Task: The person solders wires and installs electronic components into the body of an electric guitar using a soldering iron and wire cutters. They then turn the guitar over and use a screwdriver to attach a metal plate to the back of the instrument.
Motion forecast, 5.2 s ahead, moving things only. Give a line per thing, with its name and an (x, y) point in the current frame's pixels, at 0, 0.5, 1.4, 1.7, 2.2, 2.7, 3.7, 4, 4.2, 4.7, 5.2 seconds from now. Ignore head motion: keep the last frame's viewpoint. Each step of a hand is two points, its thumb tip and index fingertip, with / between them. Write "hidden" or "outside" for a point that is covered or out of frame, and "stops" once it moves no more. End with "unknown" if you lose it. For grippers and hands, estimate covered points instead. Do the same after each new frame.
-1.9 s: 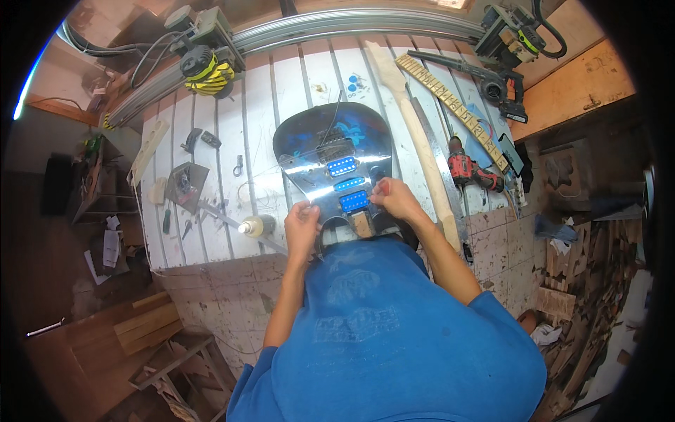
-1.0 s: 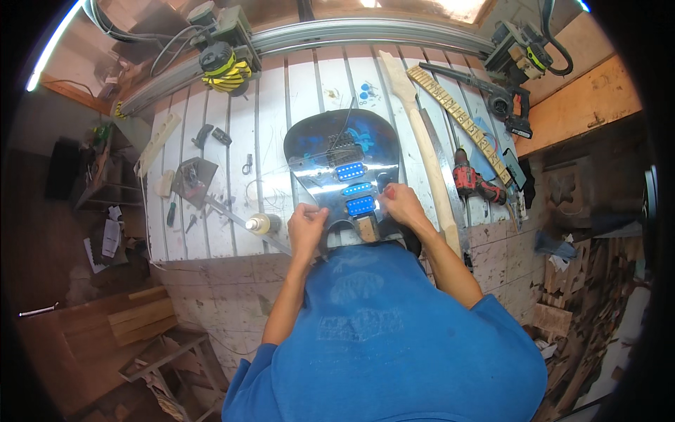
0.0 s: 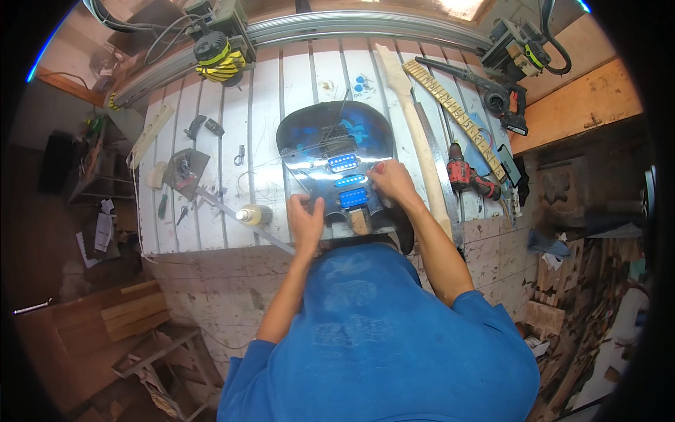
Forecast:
black and blue electric guitar body: (341, 161) (341, 161) (340, 163) (340, 161) (340, 161) (338, 162) (356, 145) (335, 155) (329, 155) stops
red-handled screwdriver: (380, 169) (390, 166) (422, 158) (426, 179) stops
left hand: (321, 199)/(306, 199) (328, 203)/(304, 199) (326, 218)/(304, 203) (328, 218)/(307, 206) (321, 216)/(301, 209) (316, 201)/(302, 214) (359, 165)/(368, 157) (334, 174)/(351, 168) (322, 180)/(339, 174) (297, 197)/(316, 190) (285, 201)/(318, 194)
right hand: (368, 172)/(375, 179) (379, 168)/(386, 171) (400, 169)/(405, 160) (369, 191)/(369, 190) (367, 186)/(372, 175) (373, 177)/(382, 173) (370, 190)/(386, 167) (336, 209)/(350, 190) (329, 211)/(337, 194) (323, 217)/(325, 207) (320, 216)/(324, 209)

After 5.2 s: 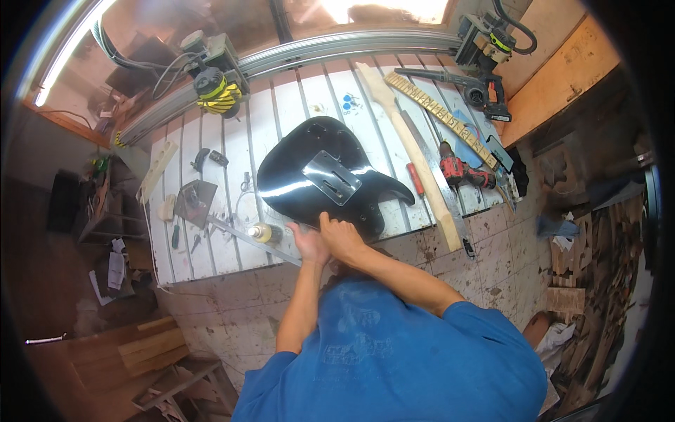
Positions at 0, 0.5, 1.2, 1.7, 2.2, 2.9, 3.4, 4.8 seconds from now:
red-handled screwdriver: (418, 185) (409, 172) (386, 109) (345, 119) (344, 115) (328, 109) (324, 119) (309, 127)
left hand: (291, 221)/(322, 211) (324, 213)/(328, 216) (326, 205)/(317, 198) (331, 182)/(331, 160) (331, 182)/(331, 160) (318, 175)/(314, 151) (318, 174)/(313, 152) (314, 132)/(301, 121)
right hand: (326, 231)/(329, 224) (402, 172)/(408, 165) (377, 105)/(373, 86) (329, 132)/(324, 116) (325, 128)/(323, 110) (307, 122)/(306, 104) (301, 120)/(309, 111) (302, 135)/(299, 121)

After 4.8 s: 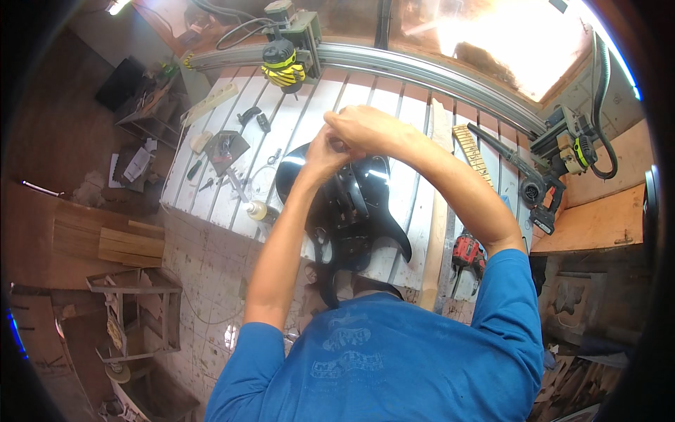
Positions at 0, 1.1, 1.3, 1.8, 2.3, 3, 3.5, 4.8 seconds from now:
red-handled screwdriver: (337, 143) (311, 153) (309, 155) (308, 155) stops
left hand: (354, 147)/(349, 130) (314, 160)/(322, 155) (314, 161)/(321, 157) (313, 161)/(321, 156) (313, 161)/(320, 157) (314, 159)/(321, 157) (314, 159)/(320, 153) (323, 157)/(314, 144)
right hand: (337, 145)/(342, 130) (314, 151)/(313, 141) (311, 152)/(313, 143) (311, 153)/(312, 143) (304, 152)/(311, 144) (306, 152)/(313, 143) (309, 154)/(311, 145) (316, 165)/(309, 149)

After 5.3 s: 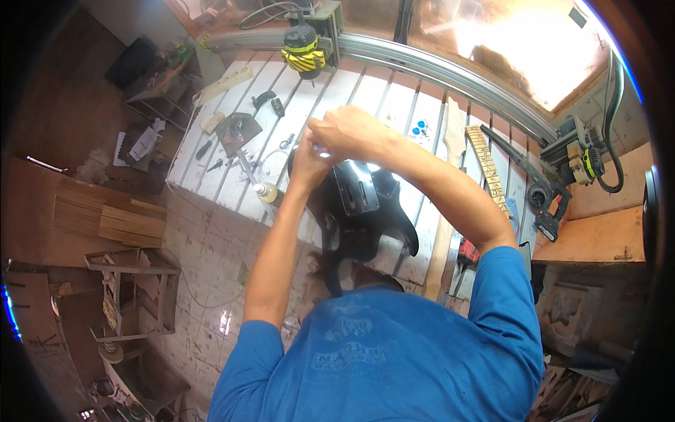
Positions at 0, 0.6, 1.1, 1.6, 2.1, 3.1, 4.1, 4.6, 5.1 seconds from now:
red-handled screwdriver: (320, 143) (329, 155) (345, 147) (339, 160) (337, 162) (335, 165) (329, 176) stops
left hand: (339, 146)/(332, 131) (333, 172)/(329, 161) (328, 160)/(326, 159) (327, 181)/(331, 180) (336, 193)/(342, 184) (338, 193)/(342, 184) (329, 184)/(334, 184) (345, 177)/(337, 166) (345, 175)/(338, 166)
right hand: (327, 151)/(324, 132) (328, 146)/(331, 142) (352, 148)/(351, 145) (348, 162)/(343, 157) (342, 161)/(339, 155) (338, 159)/(337, 155) (332, 174)/(332, 166) (334, 177)/(327, 163) (335, 172)/(327, 159)

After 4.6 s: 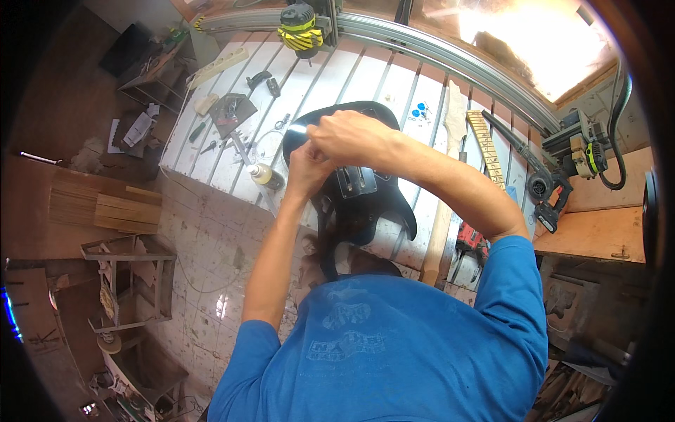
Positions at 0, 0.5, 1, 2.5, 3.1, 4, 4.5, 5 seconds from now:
red-handled screwdriver: (322, 153) (322, 153) (319, 153) (335, 158) (336, 168) (343, 179) stops
left hand: (342, 158)/(334, 146) (343, 156)/(335, 147) (341, 153)/(330, 143) (339, 171)/(337, 168) (318, 170)/(322, 176) (342, 195)/(345, 192) stops
right hand: (331, 158)/(324, 143) (332, 153)/(324, 139) (326, 158)/(317, 136) (331, 146)/(328, 141) (340, 167)/(343, 163) (331, 174)/(343, 161) (325, 171)/(344, 162) (325, 166)/(343, 159)

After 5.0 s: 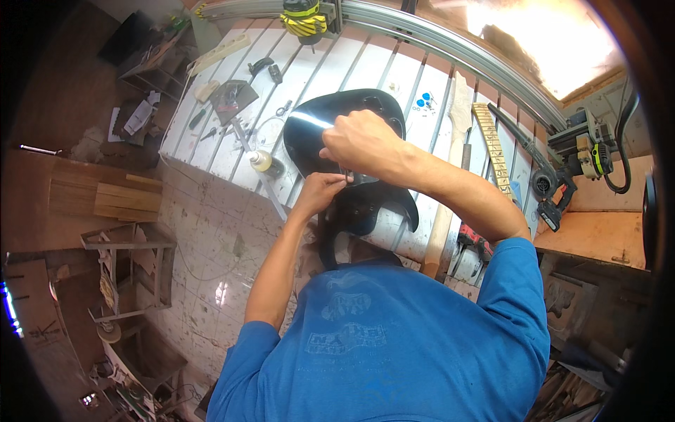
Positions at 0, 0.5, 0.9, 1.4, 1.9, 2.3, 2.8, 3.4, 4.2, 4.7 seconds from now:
red-handled screwdriver: (343, 168) (341, 168) (342, 168) (336, 174) (331, 181) (336, 181) (338, 178) (336, 183) (337, 184) (350, 173)
left hand: (344, 182)/(349, 178) (344, 184)/(347, 180) (343, 184)/(347, 180) (342, 183)/(344, 179) (334, 184)/(334, 182) (346, 186)/(344, 178) (346, 189)/(342, 182) stops
right hand: (327, 154)/(345, 147) (340, 165)/(336, 156) (339, 163)/(336, 154) (338, 168)/(338, 158) (335, 178)/(328, 171) (342, 177)/(336, 163) (346, 174)/(341, 161) (342, 183)/(339, 171) (343, 179)/(332, 166) (359, 170)/(352, 161)

